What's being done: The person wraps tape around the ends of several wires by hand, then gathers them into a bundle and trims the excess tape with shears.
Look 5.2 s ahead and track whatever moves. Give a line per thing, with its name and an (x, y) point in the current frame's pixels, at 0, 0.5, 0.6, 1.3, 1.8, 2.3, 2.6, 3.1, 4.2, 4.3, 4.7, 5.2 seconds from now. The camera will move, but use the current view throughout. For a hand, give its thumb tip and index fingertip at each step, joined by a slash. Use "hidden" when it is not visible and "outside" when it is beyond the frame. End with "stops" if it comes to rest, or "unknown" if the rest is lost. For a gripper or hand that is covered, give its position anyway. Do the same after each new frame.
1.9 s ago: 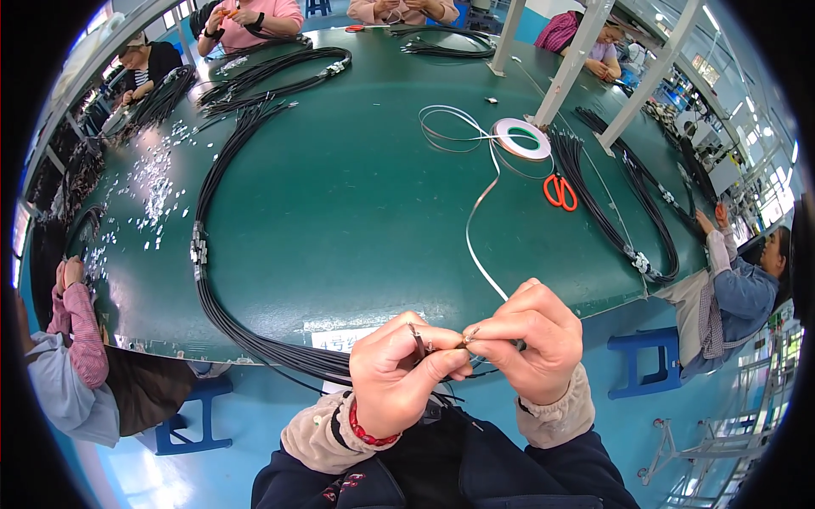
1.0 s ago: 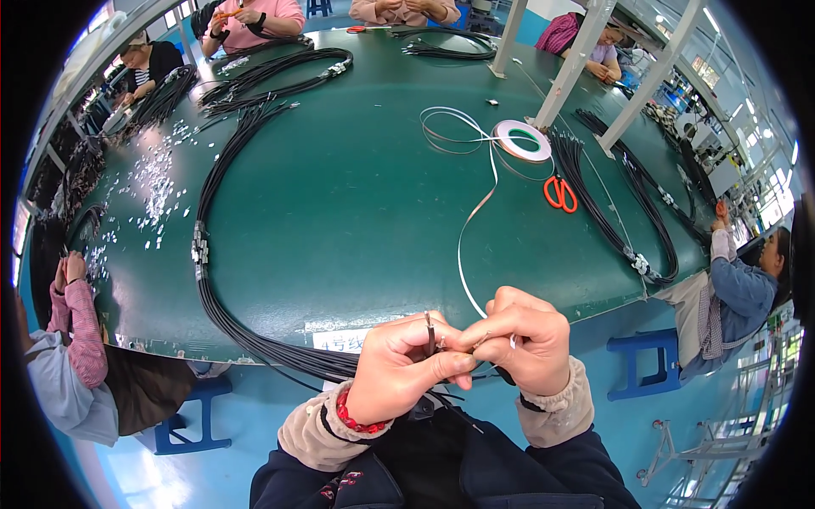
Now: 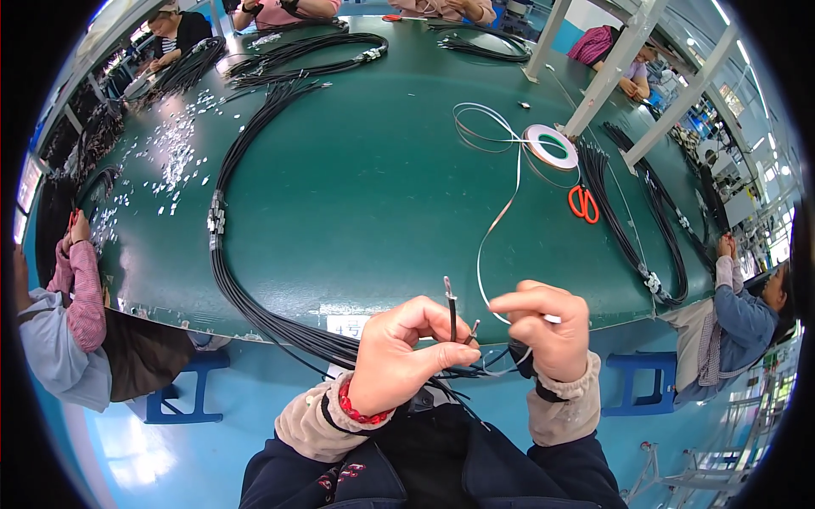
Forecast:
black cable bundle with metal connectors: (216, 220) (222, 218) (221, 217) (223, 218) (230, 217) (236, 210) (234, 212) (239, 212) stops
white-backed copper tape strip: (481, 247) (476, 239) (473, 243) (488, 244) (490, 244) (500, 233) (502, 233) (521, 232) (523, 227) (522, 226) (528, 227) (530, 222)
left hand: (470, 349)/(456, 336) (475, 346)/(470, 333) (474, 346)/(469, 334) (477, 348)/(469, 342) (484, 349)/(474, 341) (482, 340)/(471, 326) (482, 340)/(480, 311) (491, 338)/(497, 320) (502, 339)/(514, 322) (503, 340)/(514, 324) (499, 340)/(502, 331) (507, 339)/(516, 323)
right hand: (504, 321)/(496, 312) (483, 330)/(484, 323) (475, 336)/(476, 327) (471, 349)/(467, 334) (478, 352)/(478, 337) (514, 321)/(503, 285) (535, 315)/(515, 290) (520, 333)/(527, 325) (500, 342)/(524, 324) (500, 341)/(524, 323) (508, 340)/(523, 327) (515, 337)/(536, 331)

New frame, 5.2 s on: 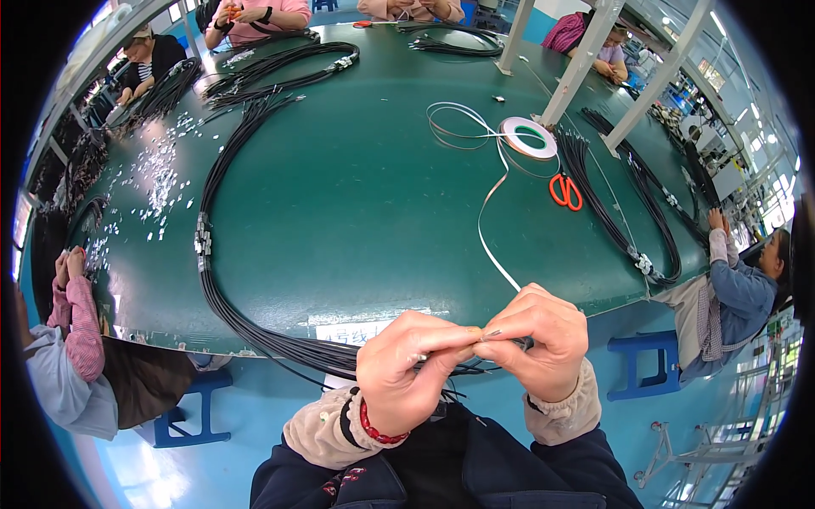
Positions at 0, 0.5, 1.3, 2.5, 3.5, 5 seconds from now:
white-backed copper tape strip: (479, 227) (483, 225) (495, 227) (483, 224) (478, 233) (495, 243)
left hand: (466, 345)/(470, 330) (461, 349)/(465, 332) (464, 342)/(456, 331) (464, 355)/(468, 349) (464, 365)/(469, 360) (479, 370)/(486, 352)
right hand: (474, 342)/(493, 336) (470, 339)/(489, 335) (468, 344)/(483, 329) (474, 355)/(482, 340) (464, 384)/(473, 359) (468, 384)/(479, 352)

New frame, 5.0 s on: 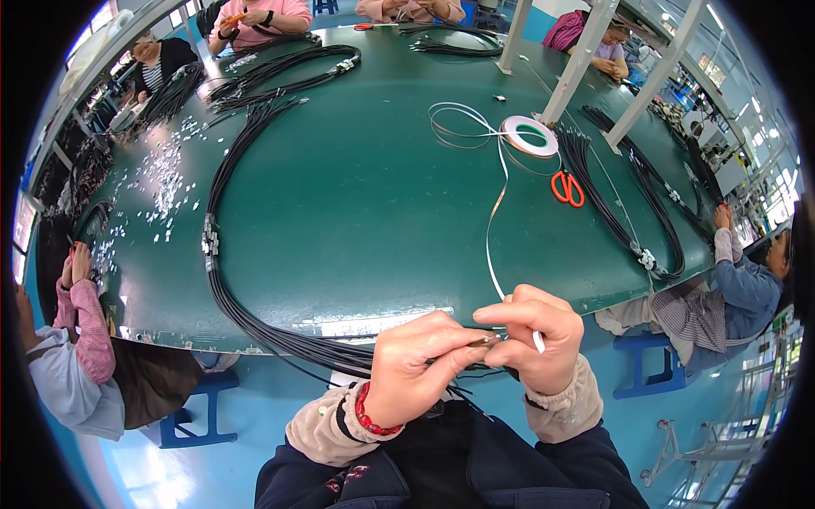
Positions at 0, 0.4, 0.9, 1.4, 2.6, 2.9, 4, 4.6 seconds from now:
white-backed copper tape strip: (489, 230) (494, 234) (487, 233) (489, 233) (514, 224) (504, 222) (509, 221) (502, 218)
left hand: (478, 355)/(484, 337) (480, 354)/(488, 337) (480, 364)/(484, 354) (465, 347)/(471, 330) (480, 339)/(482, 313) (483, 337)/(486, 312) (487, 336)/(488, 314) (479, 342)/(484, 324)
right hand: (466, 367)/(476, 335) (465, 366)/(480, 347) (468, 379)/(484, 350) (501, 329)/(496, 312) (488, 340)/(506, 327) (494, 330)/(507, 326) (499, 327)/(517, 328) (486, 339)/(512, 322)

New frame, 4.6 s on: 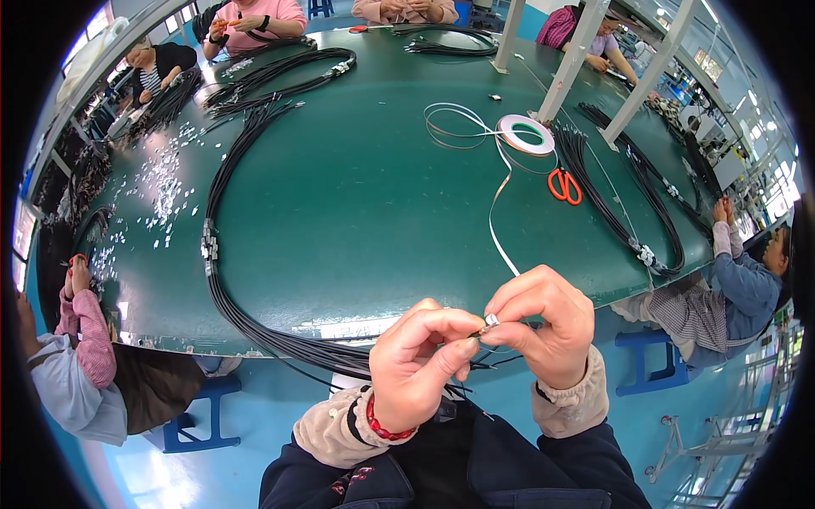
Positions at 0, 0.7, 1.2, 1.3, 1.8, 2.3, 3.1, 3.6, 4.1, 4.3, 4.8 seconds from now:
white-backed copper tape strip: (490, 218) (506, 222) (509, 221) (510, 219) (513, 218) (509, 219) (509, 218) (511, 223) (511, 227) (510, 234) (486, 233)
left hand: (470, 341)/(475, 323) (474, 342)/(475, 326) (473, 343)/(473, 328) (473, 342)/(475, 326) (478, 338)/(476, 326) (476, 341)/(482, 331) (481, 350)/(485, 338) (488, 359)/(499, 348) (492, 370)/(505, 364) (486, 374)/(500, 363) (457, 382)/(465, 346)
right hand: (477, 338)/(503, 321) (485, 342)/(494, 308) (481, 342)/(506, 327) (485, 339)/(507, 325) (493, 331)/(512, 317) (491, 338)/(508, 318) (488, 345)/(498, 326) (494, 359)/(509, 338) (504, 374)/(503, 338) (498, 404)/(499, 361) (484, 353)/(496, 334)

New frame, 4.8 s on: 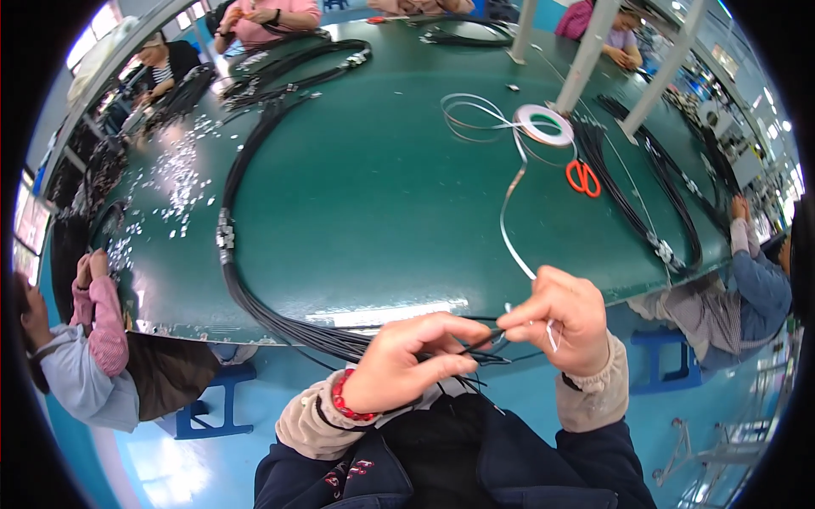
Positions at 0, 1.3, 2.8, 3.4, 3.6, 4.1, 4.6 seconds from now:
black cable bundle with metal connectors: (225, 237) (239, 164) (166, 238) (224, 226) (217, 228) stops
black cable bundle with metal connectors: (663, 251) (663, 251) (663, 251) (663, 251) (663, 251) (671, 236) (663, 231)
white-backed copper tape strip: (502, 219) (645, 195) (537, 171) (597, 154) (625, 161) (647, 182) (710, 244)
left hand: (469, 370)/(478, 334) (306, 258)/(318, 213) (80, 207)/(90, 212) (178, 217)/(171, 199) (192, 176)/(185, 155) (398, 220)/(415, 203) (704, 100)/(711, 124)
right hand: (497, 341)/(510, 322) (733, 224)/(725, 213) (636, 171)/(628, 178) (681, 180)/(674, 182) (690, 178)/(686, 177) (697, 209)/(700, 200) (727, 197)/(732, 184)

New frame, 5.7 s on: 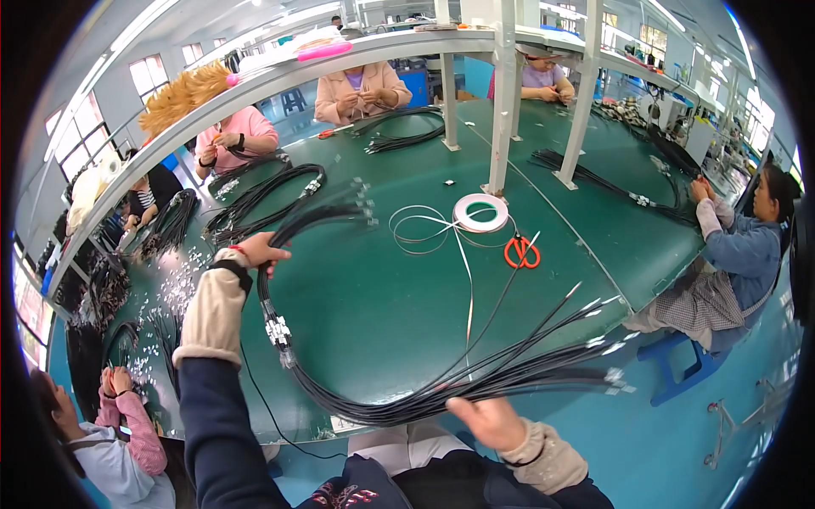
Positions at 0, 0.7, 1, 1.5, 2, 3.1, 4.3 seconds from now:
black cable bundle with metal connectors: (278, 333) (283, 303) (288, 308) (298, 296) stops
white-backed copper tape strip: (471, 312) (436, 287) (526, 299) (482, 331) (438, 324) (438, 311) (460, 317)
left hand: (289, 257)/(289, 247) (353, 385)/(360, 361) (342, 389)/(347, 370) (379, 391)/(379, 365) (452, 397)/(448, 370) (459, 379)/(456, 366) (459, 380)/(460, 366)
right hand: (452, 396)/(444, 384) (411, 380)/(412, 376) (566, 292)/(566, 289) (528, 344)/(518, 335) (460, 394)/(456, 353) (468, 375)/(459, 349) (478, 375)/(477, 373)

